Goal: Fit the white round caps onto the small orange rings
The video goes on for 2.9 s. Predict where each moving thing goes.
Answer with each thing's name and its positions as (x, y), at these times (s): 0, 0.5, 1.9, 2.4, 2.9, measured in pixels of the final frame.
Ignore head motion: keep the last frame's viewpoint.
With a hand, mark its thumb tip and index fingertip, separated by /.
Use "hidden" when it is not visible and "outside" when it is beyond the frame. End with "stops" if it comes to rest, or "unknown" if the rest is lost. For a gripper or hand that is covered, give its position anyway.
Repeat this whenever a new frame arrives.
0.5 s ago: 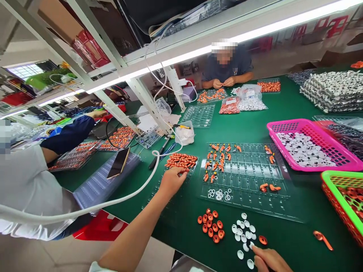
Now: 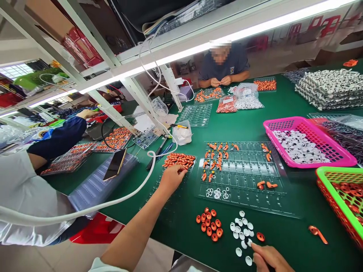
orange earbud shell: (272, 185) (272, 185) (187, 171) (187, 170) hidden
left hand: (185, 170)/(186, 172) (217, 176)/(216, 176) (187, 175)/(188, 176) (187, 172)/(188, 172) (216, 180)/(217, 177)

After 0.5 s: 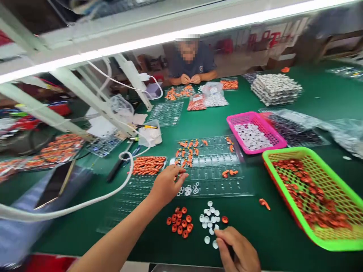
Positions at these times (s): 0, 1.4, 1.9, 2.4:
orange earbud shell: (233, 172) (157, 174) (157, 173) hidden
left hand: (187, 174)/(187, 173) (158, 178)/(159, 179) (158, 175)/(160, 174) (186, 178)/(188, 175)

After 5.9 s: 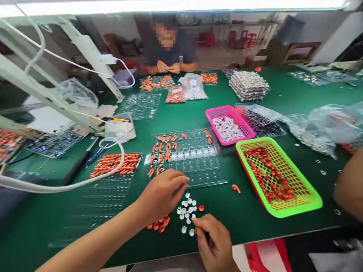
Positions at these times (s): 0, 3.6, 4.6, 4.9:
left hand: (185, 186)/(190, 183) (89, 181)/(91, 178) (173, 217)/(178, 213) (163, 213)/(168, 208)

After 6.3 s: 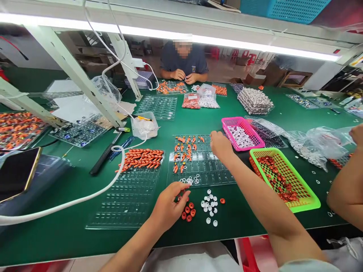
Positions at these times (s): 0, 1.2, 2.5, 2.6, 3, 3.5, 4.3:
orange earbud with wired parts: hidden (222, 206) (230, 215) (232, 217) (229, 219) (227, 224) (224, 222)
small white ring: hidden (217, 204) (223, 208) (224, 212) (222, 220) (220, 226) (216, 222)
left hand: (187, 192)/(190, 187) (220, 208)/(217, 203) (222, 209)/(223, 212) (224, 212)/(223, 213) (225, 223)/(223, 218) (220, 225)/(220, 227) (211, 219)/(217, 221)
right hand: (213, 143)/(212, 138) (223, 217)/(227, 197) (224, 214)/(225, 211) (225, 216)/(224, 213) (223, 222)/(223, 216) (223, 227)/(222, 226) (218, 224)/(220, 224)

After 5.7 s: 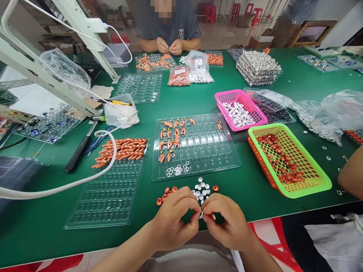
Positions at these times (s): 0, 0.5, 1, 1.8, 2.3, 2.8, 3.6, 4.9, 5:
orange earbud with wired parts: (212, 215) (223, 201) (239, 204) (235, 201) (216, 211) (214, 204) (211, 194) stops
small white ring: (201, 215) (179, 184) hidden hidden hidden hidden hidden hidden hidden
left hand: (194, 209)/(200, 214) (175, 183)/(178, 188) (176, 159)/(177, 163) (198, 178)/(199, 185) unknown
right hand: (206, 216)/(205, 219) (218, 200)/(217, 202) (230, 202)/(230, 204) (227, 200)/(227, 202) (207, 217)/(209, 211) (213, 209)/(213, 209) (206, 192)/(206, 198) stops

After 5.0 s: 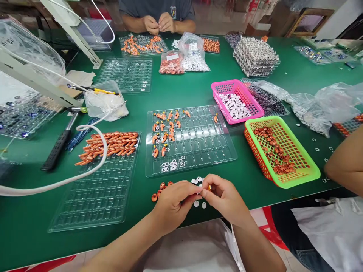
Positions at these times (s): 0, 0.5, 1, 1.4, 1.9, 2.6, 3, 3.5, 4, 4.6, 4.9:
orange earbud with wired parts: (208, 188) (207, 186) (200, 187) (200, 186) (198, 188) (202, 191) (202, 191) (199, 197) (199, 206) (200, 201) (200, 199)
small white ring: (200, 192) (199, 188) (194, 190) (194, 189) (192, 190) (199, 187) (199, 187) (199, 192) (200, 199) (199, 193) (200, 191)
left hand: (198, 194)/(206, 193) (200, 190)/(201, 187) (201, 190)/(195, 190) (199, 190)/(197, 190) (196, 191)/(195, 191) (202, 191)/(203, 182) (201, 190)/(202, 184) (198, 192)/(204, 186) (201, 200)/(204, 193) (203, 195)/(207, 189) (201, 192)/(202, 188)
right hand: (202, 189)/(203, 193) (203, 189)/(201, 187) (201, 191)/(199, 191) (201, 190)/(199, 191) (199, 191)/(198, 191) (205, 191)/(202, 184) (208, 190)/(202, 186) (206, 190)/(201, 193) (205, 197)/(200, 202) (206, 192)/(201, 198) (206, 193)/(203, 185)

